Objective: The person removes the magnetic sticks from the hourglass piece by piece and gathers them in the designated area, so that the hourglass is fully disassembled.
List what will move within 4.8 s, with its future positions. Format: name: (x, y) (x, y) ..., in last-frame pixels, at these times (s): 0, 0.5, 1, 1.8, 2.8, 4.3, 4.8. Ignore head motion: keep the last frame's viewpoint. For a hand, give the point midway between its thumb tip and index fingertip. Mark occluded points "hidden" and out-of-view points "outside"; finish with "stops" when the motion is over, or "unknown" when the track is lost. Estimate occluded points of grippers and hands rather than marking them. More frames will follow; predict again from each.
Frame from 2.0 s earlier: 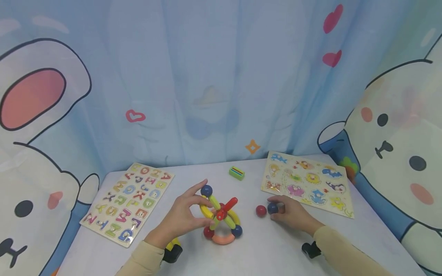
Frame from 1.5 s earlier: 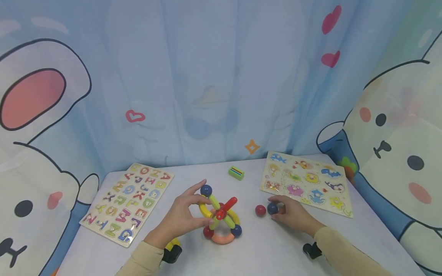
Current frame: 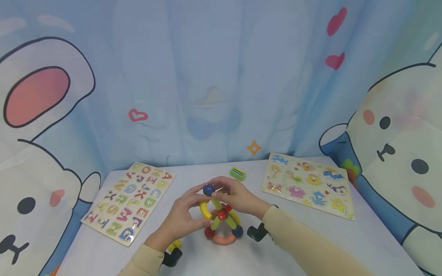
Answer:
yellow curved magnetic stick: (204, 210) (205, 209) (205, 209) (190, 215) (181, 230) (179, 227) (179, 227)
left hand: (226, 208) (225, 207) (225, 207) (211, 211) (205, 224) (236, 213) (235, 212)

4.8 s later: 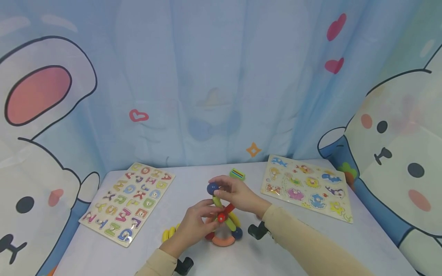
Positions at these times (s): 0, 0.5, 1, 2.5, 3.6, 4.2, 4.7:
blue magnetic ball: (213, 189) (219, 181) (274, 199) (284, 210) stops
red magnetic stick: (230, 208) (230, 208) (230, 208) (230, 208) (233, 205) (253, 207) (277, 233)
right hand: (224, 187) (230, 180) (281, 196) (297, 210) (239, 205) (259, 202) (281, 233)

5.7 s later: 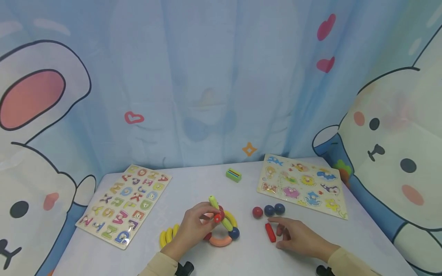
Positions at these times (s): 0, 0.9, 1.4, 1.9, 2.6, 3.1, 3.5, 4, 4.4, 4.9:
red magnetic stick: (218, 218) (217, 218) (218, 219) (221, 217) (261, 208) (281, 230) (278, 232) stops
right hand: (282, 230) (232, 216) (230, 216) (231, 215) (269, 203) (287, 228) (284, 230) (282, 217) (239, 198) (225, 201)

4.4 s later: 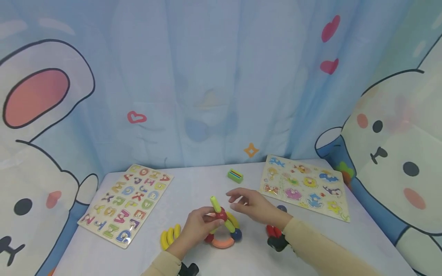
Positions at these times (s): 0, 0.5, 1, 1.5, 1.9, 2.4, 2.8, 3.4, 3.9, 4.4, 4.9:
lime green magnetic stick: (215, 204) (216, 204) (215, 204) (216, 202) (217, 202) (232, 197) (274, 210) (286, 232) stops
right hand: (241, 199) (227, 201) (226, 202) (227, 198) (228, 197) (242, 190) (280, 207) (290, 230) (291, 230) (294, 230) (283, 216)

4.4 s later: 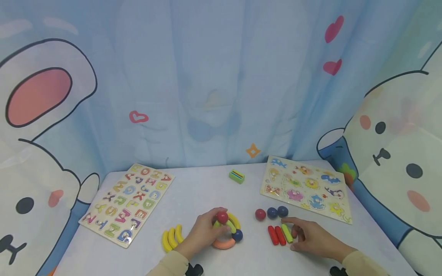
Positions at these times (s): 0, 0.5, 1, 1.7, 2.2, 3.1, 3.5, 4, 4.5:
red magnetic ball: (222, 218) (222, 218) (221, 217) (220, 217) (221, 217) (260, 198) (297, 207) (293, 210) (293, 210)
right hand: (295, 231) (284, 217) (231, 215) (230, 217) (230, 216) (268, 196) (302, 205) stops

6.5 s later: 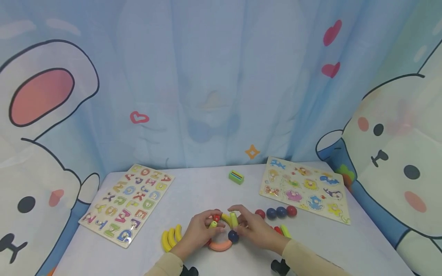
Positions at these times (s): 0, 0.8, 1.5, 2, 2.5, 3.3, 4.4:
lime green magnetic stick: (234, 222) (296, 234) stops
left hand: (236, 218) (235, 218) (235, 219) (235, 219) (233, 217) (225, 214) (223, 219)
right hand: (244, 217) (302, 231) (303, 229) (253, 230) (241, 229) (241, 223) (241, 217)

